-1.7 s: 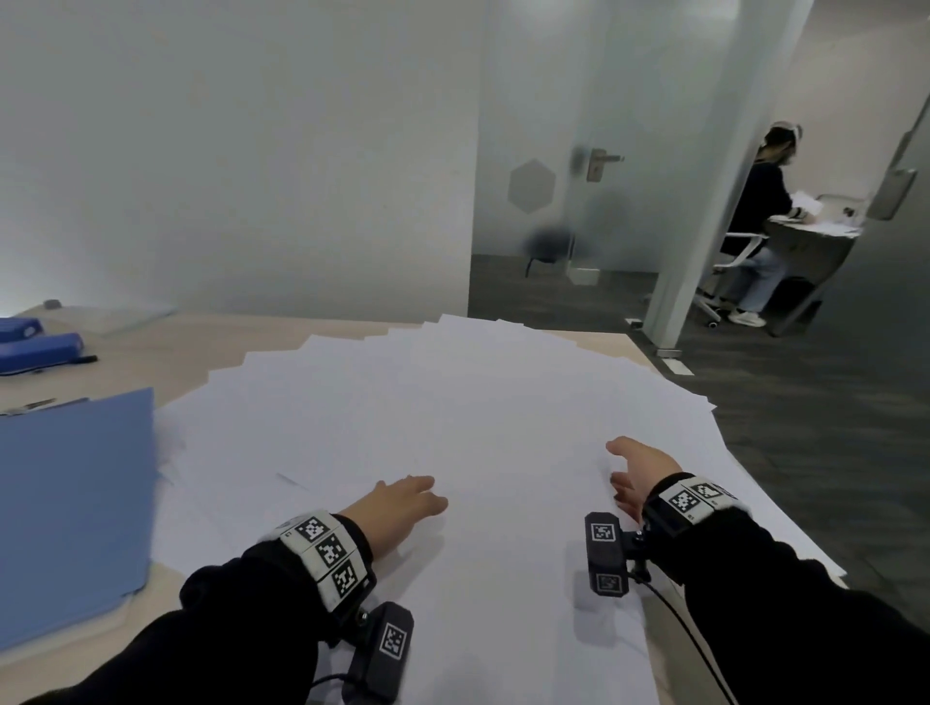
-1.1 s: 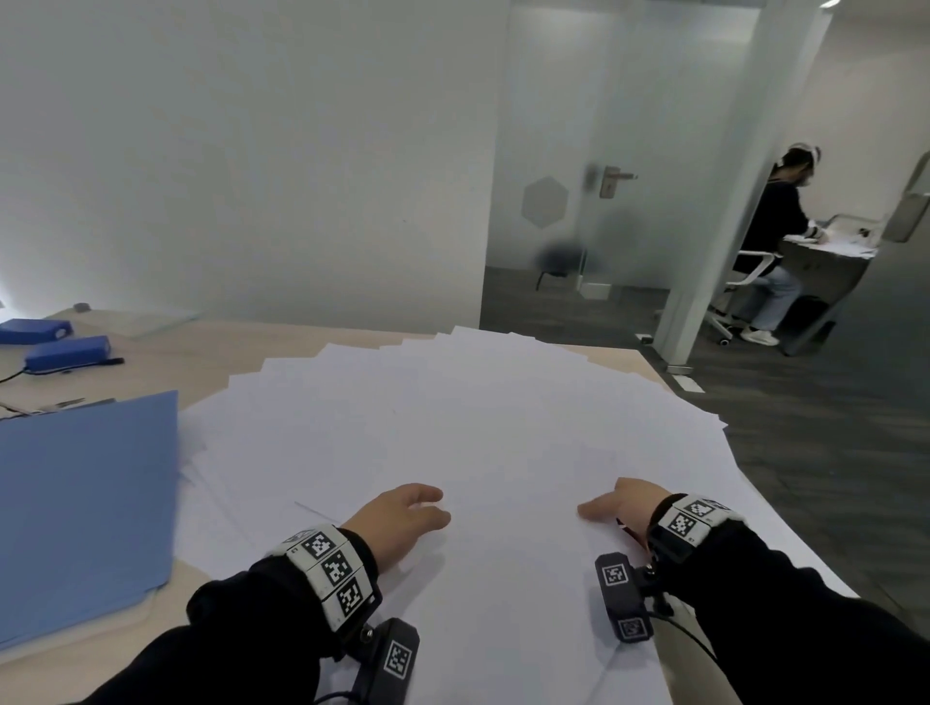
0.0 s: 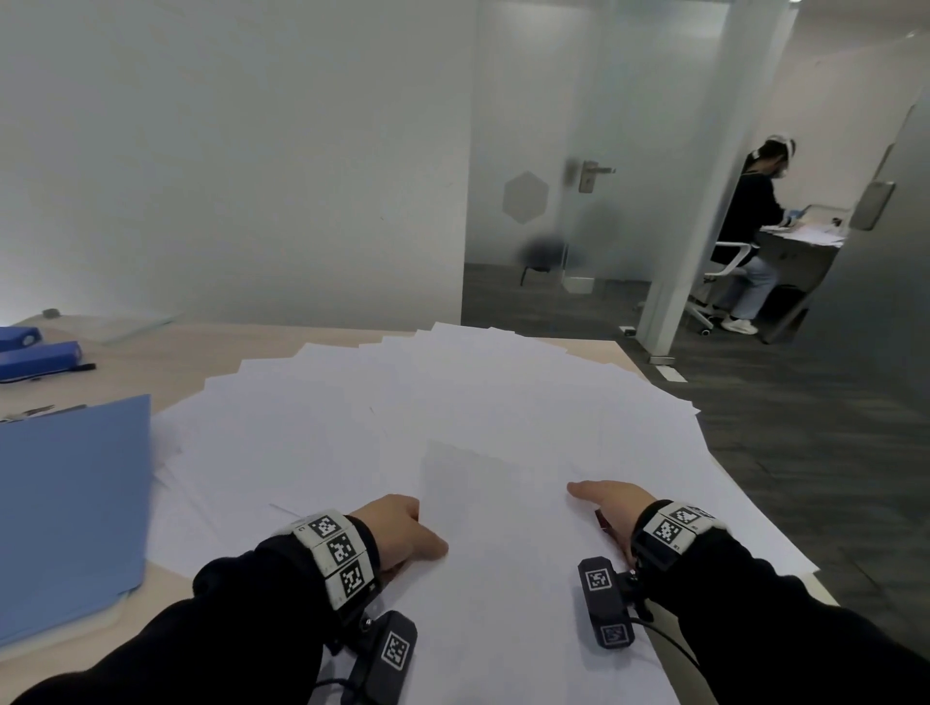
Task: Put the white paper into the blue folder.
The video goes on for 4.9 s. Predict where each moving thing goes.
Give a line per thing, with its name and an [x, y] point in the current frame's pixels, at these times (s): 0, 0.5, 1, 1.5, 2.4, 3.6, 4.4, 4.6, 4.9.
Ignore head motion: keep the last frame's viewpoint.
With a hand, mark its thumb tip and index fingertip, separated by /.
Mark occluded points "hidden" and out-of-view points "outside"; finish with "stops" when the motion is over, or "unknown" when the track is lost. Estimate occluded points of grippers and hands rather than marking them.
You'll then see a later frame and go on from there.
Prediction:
stack of white paper: [501, 567] [451, 535] [463, 466] [482, 473] [475, 456] [422, 499] [457, 398] [452, 398] [442, 412]
left hand: [442, 548]/[442, 541] [373, 461]/[351, 468] [368, 429]/[355, 427] [418, 434]/[408, 432] [420, 423]/[418, 409] [337, 488]/[319, 473] [380, 391]/[384, 371] [386, 393]/[388, 378] [394, 407]/[386, 395]
right hand: [561, 486]/[577, 508] [574, 484]/[584, 518] [577, 435]/[590, 452] [551, 448]/[568, 464] [538, 469]/[541, 470] [506, 493]/[498, 469] [535, 428]/[530, 405] [529, 410]/[518, 382] [507, 412]/[516, 380]

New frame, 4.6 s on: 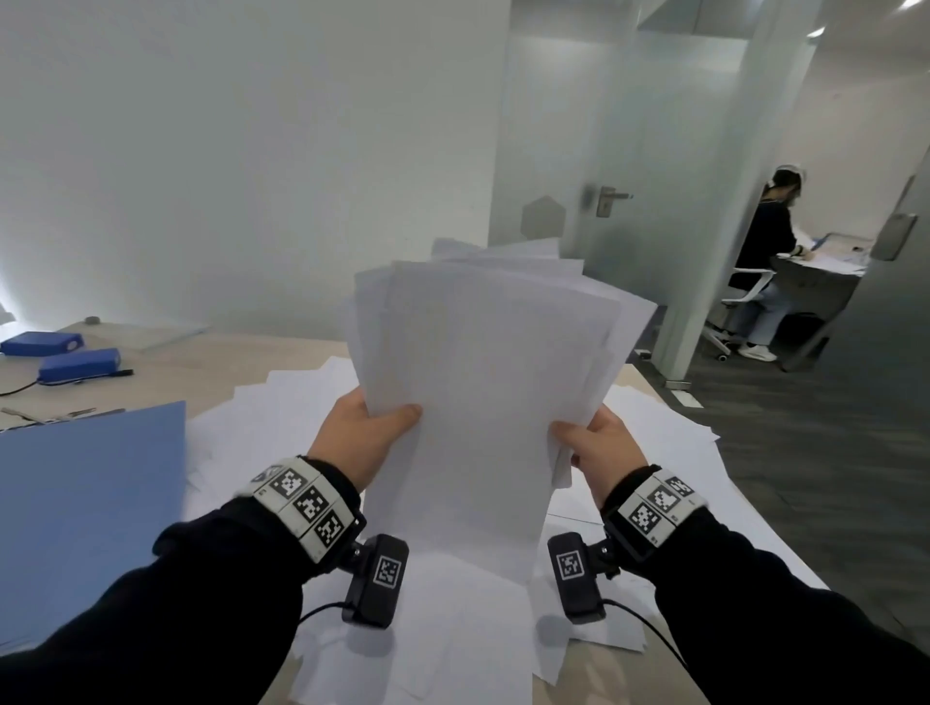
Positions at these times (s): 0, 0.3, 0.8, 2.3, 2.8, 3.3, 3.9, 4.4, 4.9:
stack of white paper: [480, 414] [470, 428] [466, 429] [399, 446] [411, 476] [414, 478] [415, 479] [410, 472] [446, 539]
white paper sheet: hidden hidden hidden hidden [568, 457] [564, 457] [563, 451] [574, 419] [446, 458]
left hand: [419, 408]/[419, 393] [426, 421]/[417, 409] [408, 401]/[395, 379] [358, 489]/[350, 488] [360, 512]/[349, 507] [360, 509]/[353, 506] [362, 512]/[356, 510] [361, 511]/[353, 509] [368, 516]/[358, 520]
right hand: [553, 429]/[543, 401] [533, 430]/[541, 399] [527, 426]/[534, 402] [592, 457]/[597, 470] [590, 455]/[600, 469] [594, 469]/[609, 467] [597, 455]/[595, 443] [621, 456]/[612, 458] [523, 483]/[492, 466]

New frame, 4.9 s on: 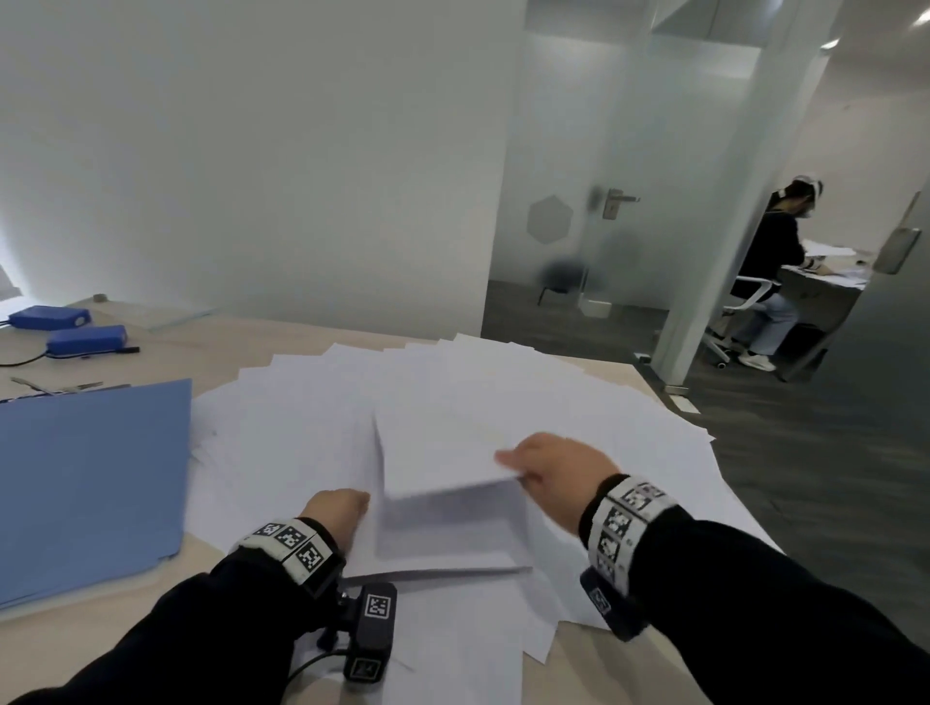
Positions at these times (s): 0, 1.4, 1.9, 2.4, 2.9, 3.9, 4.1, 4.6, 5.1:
stack of white paper: [443, 523] [450, 429] [459, 430] [472, 431] [464, 436] [366, 445] [352, 419] [333, 441] [399, 399]
blue folder: [83, 487] [83, 487] [83, 487] [83, 487] [83, 487] [83, 487] [83, 487] outside outside
left hand: [368, 497]/[358, 502] [383, 456]/[382, 422] [401, 383]/[395, 354] [388, 278]/[395, 317] [415, 390]/[405, 377] [291, 448]/[289, 447] [197, 505]/[193, 481] [80, 605]/[75, 524] [53, 519]/[92, 506]
right hand: [522, 470]/[492, 452] [508, 430]/[513, 410] [528, 384]/[523, 379] [573, 305]/[550, 340] [535, 365]/[531, 376] [412, 447]/[406, 445] [395, 444]/[390, 444] [349, 459]/[362, 469] [408, 427]/[407, 429]

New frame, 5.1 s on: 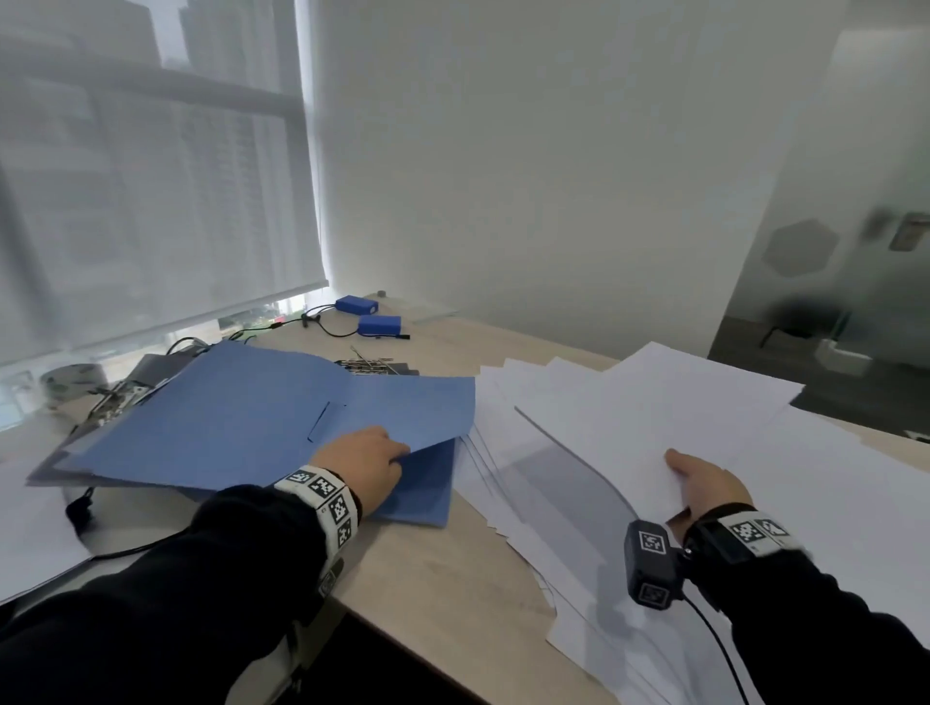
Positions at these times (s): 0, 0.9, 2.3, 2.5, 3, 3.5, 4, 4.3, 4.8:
stack of white paper: [654, 424] [809, 529] [696, 567] [699, 565] [727, 652] hidden hidden hidden hidden
blue folder: [305, 422] [703, 542] [669, 485] [654, 471] [763, 503] [833, 555] [855, 556] [845, 537] [879, 458]
left hand: [393, 455]/[408, 452] [780, 698]/[748, 669] [609, 499]/[629, 499] [595, 528]/[600, 504] [649, 526]/[627, 502] [640, 532]/[635, 511] [646, 522]/[657, 494] [655, 498]/[659, 470] [647, 458]/[675, 441]
right hand: [662, 455]/[656, 457] [861, 575]/[853, 569] [755, 585]/[765, 590] [755, 593]/[759, 591] [750, 590]/[755, 585] [773, 559]/[793, 554] [793, 569]/[832, 569] [882, 516]/[812, 544] [856, 515]/[846, 498]

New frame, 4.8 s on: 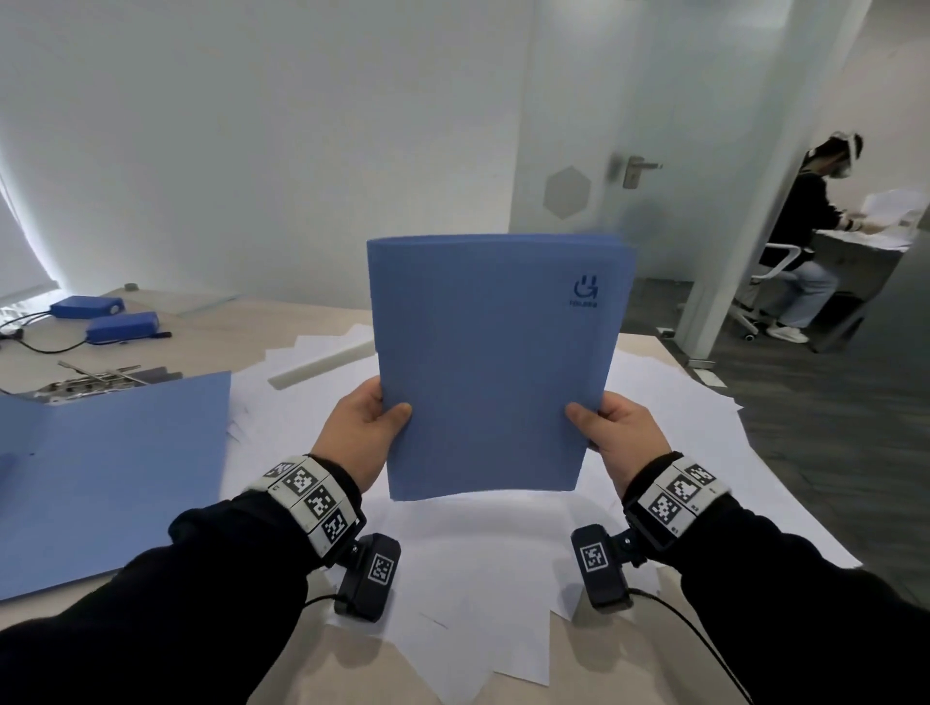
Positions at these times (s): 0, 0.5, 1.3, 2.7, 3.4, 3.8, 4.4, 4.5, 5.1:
blue folder: [494, 363] [500, 387] [487, 423] [492, 452] [489, 455] [494, 454] [490, 470] [488, 471] [481, 449]
white plastic binding clip: [323, 365] [323, 365] [323, 365] hidden hidden [387, 437] [392, 470] [396, 471] [384, 431]
left hand: [401, 408]/[418, 385] [416, 426]/[425, 409] [411, 439]/[418, 428] [388, 408]/[333, 436] [392, 415]/[378, 436] [395, 449]/[415, 429] [414, 439]/[420, 450] [412, 440]/[416, 448] [416, 468]/[424, 457]
right hand: [568, 408]/[559, 397] [570, 432]/[560, 419] [552, 445]/[542, 432] [564, 446]/[555, 434] [561, 449]/[554, 438] [559, 455]/[550, 443] [558, 469]/[549, 454] [556, 469]/[545, 456] [548, 452]/[537, 444]

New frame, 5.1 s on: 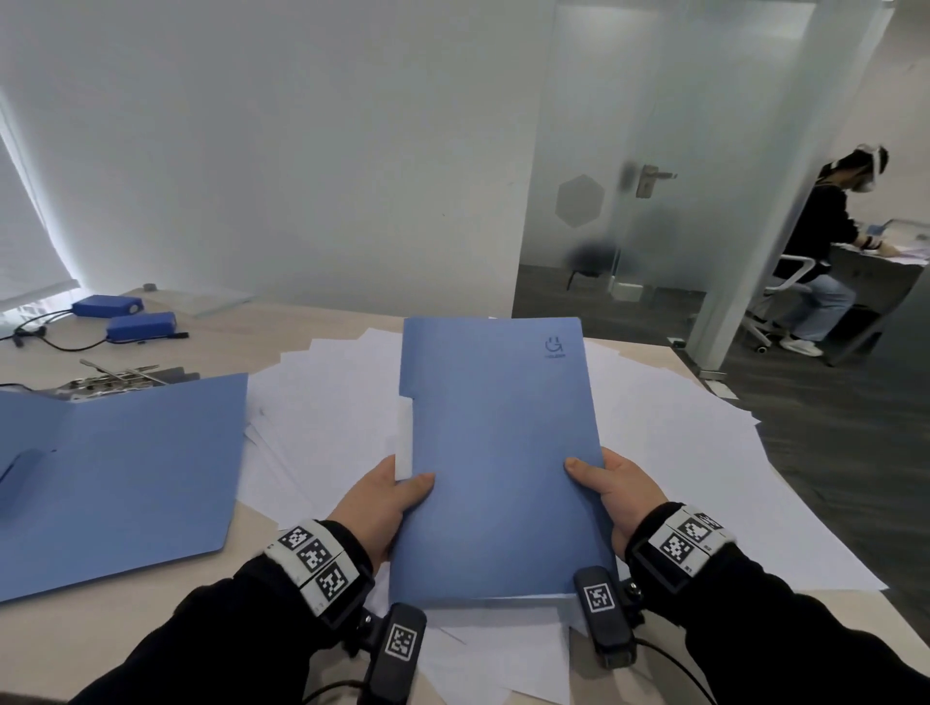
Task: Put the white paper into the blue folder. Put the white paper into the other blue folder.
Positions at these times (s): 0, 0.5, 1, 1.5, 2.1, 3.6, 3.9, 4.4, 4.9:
blue folder: [498, 458] [405, 448] [267, 403] [277, 357] [287, 361] [312, 370] stops
blue folder: [90, 477] [90, 477] [90, 477] outside outside [158, 498] stops
white plastic binding clip: [404, 438] [303, 446] [160, 386] [205, 358] [228, 354] [261, 355] stops
stack of white paper: hidden hidden hidden hidden hidden [511, 541] [511, 541] [511, 536] [486, 538]
left hand: [434, 475]/[441, 465] [346, 473]/[349, 468] [187, 453]/[185, 433] [121, 511]/[132, 516] [74, 560]/[95, 541] [413, 442]/[388, 446] [453, 490]/[415, 481] [415, 455]/[399, 425] [386, 482]/[384, 466]
right hand: [566, 463]/[554, 454] [491, 487]/[482, 466] [368, 452]/[351, 429] [334, 395]/[323, 384] [325, 377]/[336, 386] [644, 465]/[646, 474] [630, 477]/[632, 491] [611, 498]/[626, 495] [584, 503]/[589, 503]

